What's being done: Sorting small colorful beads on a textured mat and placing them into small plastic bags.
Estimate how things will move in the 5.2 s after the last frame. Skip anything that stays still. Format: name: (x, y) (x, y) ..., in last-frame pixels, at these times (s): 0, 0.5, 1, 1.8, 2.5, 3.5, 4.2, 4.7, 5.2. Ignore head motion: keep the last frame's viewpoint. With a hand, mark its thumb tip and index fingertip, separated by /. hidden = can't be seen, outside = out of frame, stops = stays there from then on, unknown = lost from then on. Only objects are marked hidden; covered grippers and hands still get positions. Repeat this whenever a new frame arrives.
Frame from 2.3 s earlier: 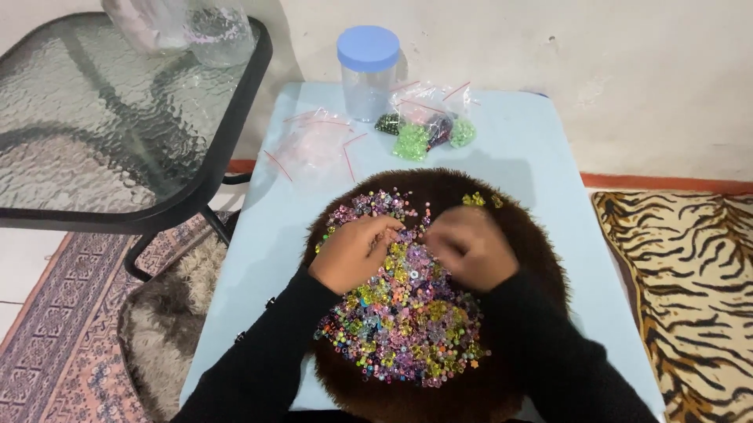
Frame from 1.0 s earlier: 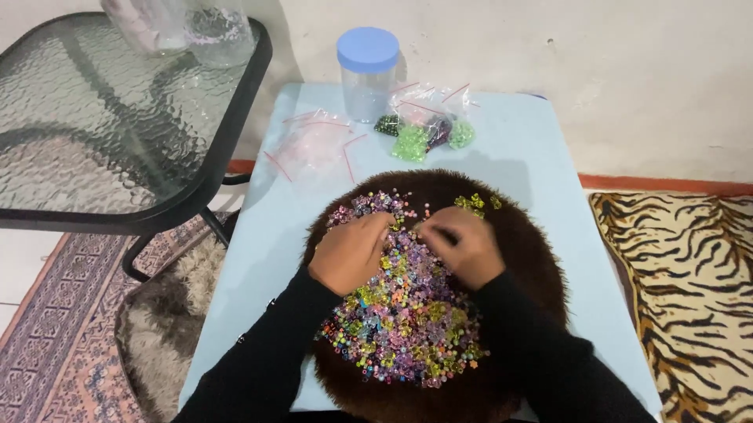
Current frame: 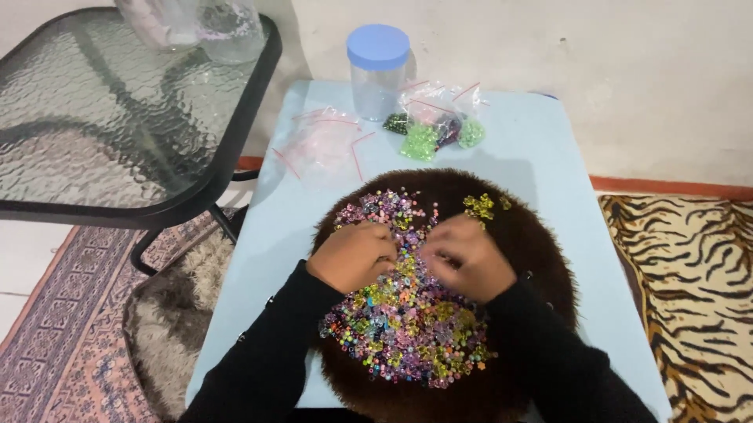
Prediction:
left hand: (394, 266)/(387, 263) (396, 244)/(392, 245) (410, 244)/(416, 211) (407, 243)/(411, 201) (400, 252)/(396, 250) (400, 243)/(404, 226) (378, 245)/(383, 244) (383, 252)/(381, 248) (371, 245)/(369, 242)
right hand: (425, 259)/(417, 255) (414, 260)/(415, 248) (455, 214)/(463, 201) (479, 214)/(469, 192) (436, 253)/(425, 244) (428, 244)/(429, 229) (472, 215)/(475, 210) (445, 219)/(449, 209) (473, 242)/(471, 230)

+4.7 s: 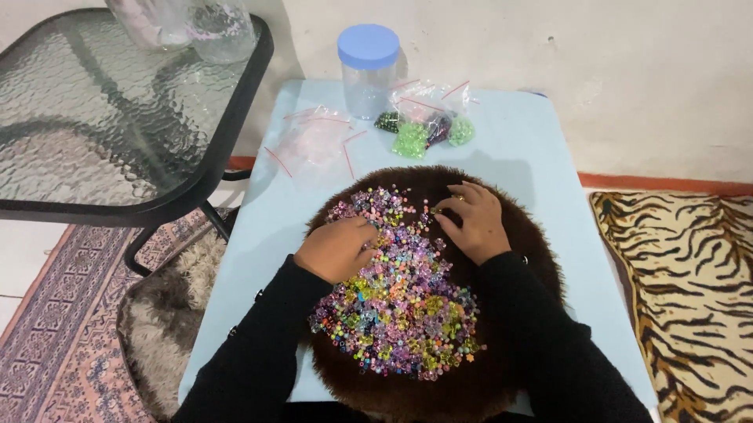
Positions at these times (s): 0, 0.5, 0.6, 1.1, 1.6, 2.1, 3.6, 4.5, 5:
left hand: (374, 248)/(372, 245) (362, 242)/(361, 239) (358, 243)/(355, 238) (362, 272)/(374, 247) (384, 276)/(382, 270) (368, 230)/(376, 231) (408, 267)/(412, 254) (361, 249)/(377, 252) (369, 277)/(374, 275)
right hand: (435, 216)/(439, 206) (463, 238)/(461, 227) (452, 240)/(449, 232) (423, 268)/(420, 269) (388, 278)/(390, 266) (376, 300)/(375, 288) (458, 209)/(446, 199) (423, 255)/(421, 250) (431, 280)/(435, 270)

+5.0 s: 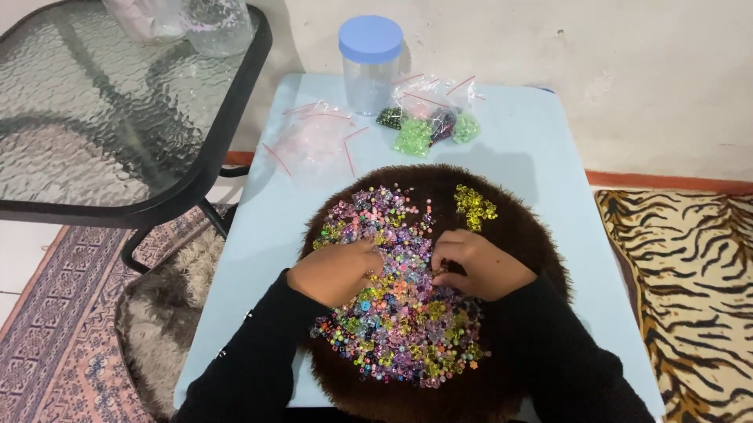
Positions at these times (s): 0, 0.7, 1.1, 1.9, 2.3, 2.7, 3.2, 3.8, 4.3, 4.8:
yellow translucent beads: (475, 207) (475, 207) (466, 201) (472, 205) (472, 205) (472, 205) (472, 205) (464, 205) (469, 205) (460, 207)
left hand: (370, 278)/(375, 276) (419, 257)/(436, 238) (379, 272)/(387, 265) (389, 283)/(384, 284) (389, 276)/(377, 283) (395, 295)/(394, 284) (402, 261)/(403, 242) (434, 318)/(441, 309) (432, 260)/(432, 265) (436, 279)/(439, 268)
right hand: (434, 282)/(438, 271) (438, 270)/(406, 247) (471, 209)/(473, 181) (392, 294)/(392, 280) (432, 255)/(422, 245) (465, 218)/(452, 204) (424, 253)/(425, 219) (475, 208)/(468, 183) (438, 260)/(423, 228) (470, 198)/(470, 189)

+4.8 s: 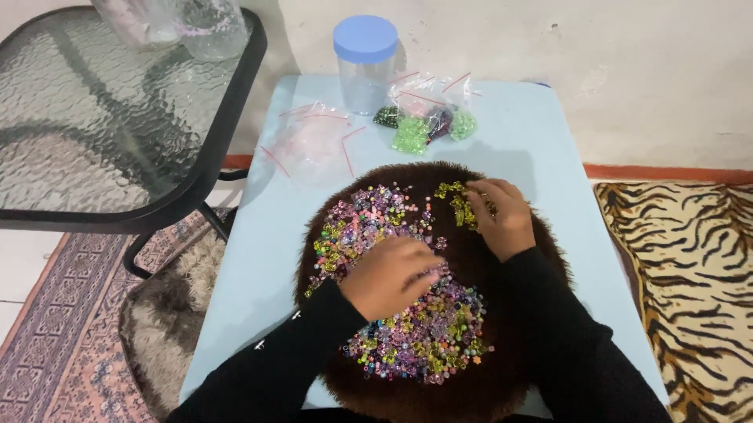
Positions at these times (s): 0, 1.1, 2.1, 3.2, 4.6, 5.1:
yellow translucent beads: (461, 203) hidden (477, 207) stops
left hand: (439, 275)/(441, 264) (371, 215)/(372, 215) (361, 241)/(364, 238) (391, 249)/(388, 244) (378, 232)/(381, 224) (369, 262)/(375, 248)
right hand: (471, 194)/(471, 185) (465, 205)/(459, 193) (391, 255)/(382, 247) (454, 203)/(450, 179) (403, 285)/(396, 258) (402, 275)/(408, 265)

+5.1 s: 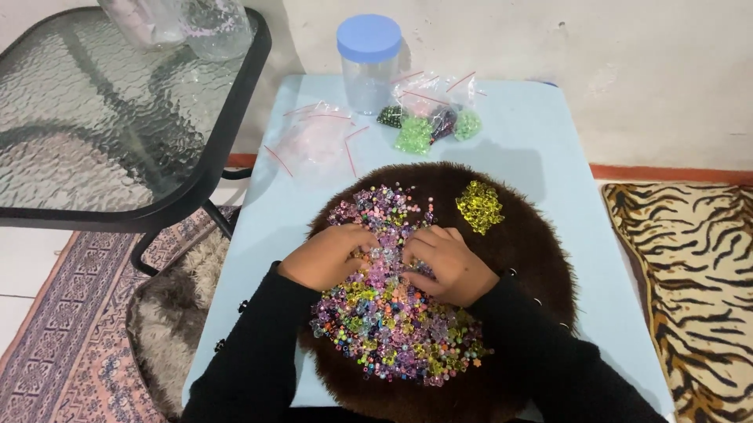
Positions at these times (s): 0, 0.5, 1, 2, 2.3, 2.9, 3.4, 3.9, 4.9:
left hand: (368, 262)/(375, 248) (371, 230)/(386, 217) (406, 257)/(415, 211) (399, 239)/(401, 211) (408, 245)/(404, 209) (376, 221)/(379, 200) (357, 249)/(364, 245) (379, 256)/(384, 258) (363, 272)/(361, 271)
right hand: (402, 275)/(408, 265) (464, 198)/(462, 193) (397, 256)/(387, 244) (412, 247)/(399, 225) (420, 241)/(404, 234) (420, 228)/(415, 220) (404, 257)/(403, 249) (401, 262)/(394, 252) (449, 213)/(437, 199)

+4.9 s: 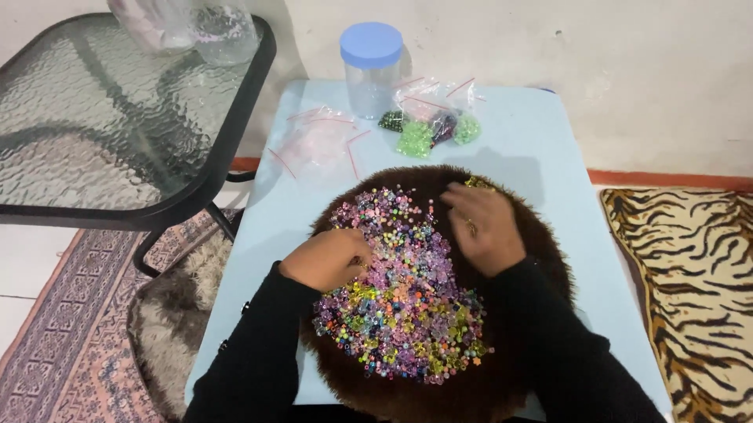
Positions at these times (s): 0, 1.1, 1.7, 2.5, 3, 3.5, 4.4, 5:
yellow translucent beads: (475, 188) (475, 188) (471, 204) (480, 202) (470, 206) (479, 197) stops
left hand: (366, 269)/(364, 269) (402, 264)/(400, 262) (390, 294)/(393, 282) (401, 240)/(410, 242) (364, 289)/(371, 278) (407, 267)/(396, 247) (427, 284)/(432, 279) (413, 275)/(416, 230)
right hand: (451, 211)/(440, 198) (422, 224)/(416, 214) (477, 202)/(470, 193) (411, 248)/(410, 236) (477, 197)/(474, 186) (390, 280)/(386, 251) (435, 235)/(422, 228) (411, 263)/(402, 254)

